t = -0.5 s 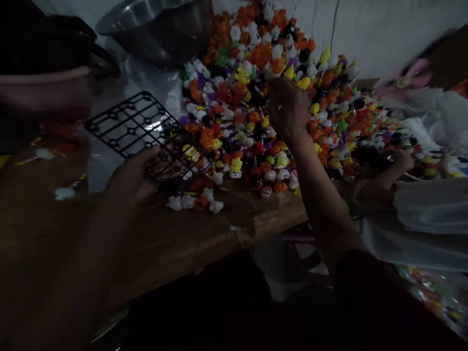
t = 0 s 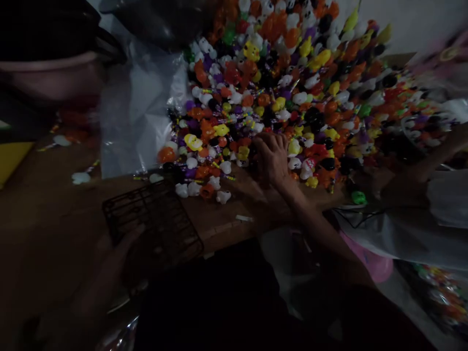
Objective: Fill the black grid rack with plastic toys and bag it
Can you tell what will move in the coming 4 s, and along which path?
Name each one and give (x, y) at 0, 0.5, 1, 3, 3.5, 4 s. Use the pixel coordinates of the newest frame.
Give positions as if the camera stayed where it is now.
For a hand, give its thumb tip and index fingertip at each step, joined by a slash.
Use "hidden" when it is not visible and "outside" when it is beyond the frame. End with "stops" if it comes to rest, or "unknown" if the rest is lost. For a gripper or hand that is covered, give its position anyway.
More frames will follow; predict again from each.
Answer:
black grid rack: (152, 232) (147, 232) (151, 242) stops
left hand: (150, 221)/(144, 212) (132, 219)/(123, 206) (173, 183)/(180, 173) unknown
right hand: (257, 151)/(250, 141) (223, 190)/(221, 185) (220, 175)/(214, 163) (328, 183)/(331, 173) (293, 179)/(297, 168) (240, 169)/(242, 154)

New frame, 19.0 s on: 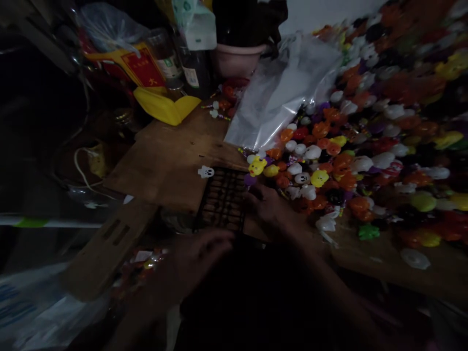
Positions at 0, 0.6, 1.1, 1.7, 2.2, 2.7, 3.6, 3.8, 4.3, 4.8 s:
black grid rack: (223, 200) (240, 207) (241, 206) (246, 209) (241, 205) (252, 206) (260, 211) (262, 210) (253, 212) (251, 210)
yellow and purple bear stick toy: hidden (253, 173) (235, 164) (220, 168) (223, 166) (232, 179) stops
orange pumpkin stick toy: hidden hidden hidden hidden hidden hidden (277, 151) (288, 141) (253, 163) (245, 169)
left hand: (229, 239)/(235, 236) (235, 206)/(238, 200) (236, 205)/(239, 204) (231, 207)/(235, 204) (227, 176)/(224, 170) (228, 184)/(225, 180) (234, 191)/(231, 190) (233, 191)/(230, 188) (231, 192)/(228, 188) (231, 192)/(228, 179)

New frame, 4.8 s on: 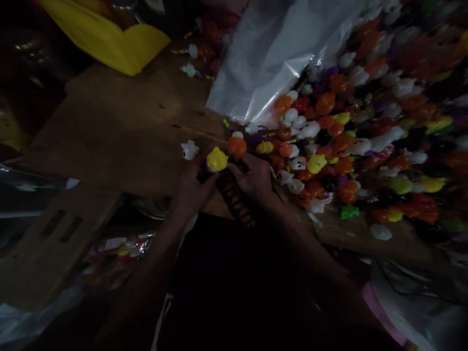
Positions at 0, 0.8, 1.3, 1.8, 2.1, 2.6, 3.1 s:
orange pumpkin stick toy: (236, 147) (234, 157) (233, 153) stops
yellow round-headed stick toy: hidden hidden hidden (306, 144) (258, 143) (252, 141) (236, 151)
right hand: (226, 163)/(228, 163) (225, 173)/(221, 163) (346, 147)/(333, 152) (331, 142)/(324, 139) (247, 154)/(245, 151) (245, 158)/(242, 158) (242, 166)/(237, 161)

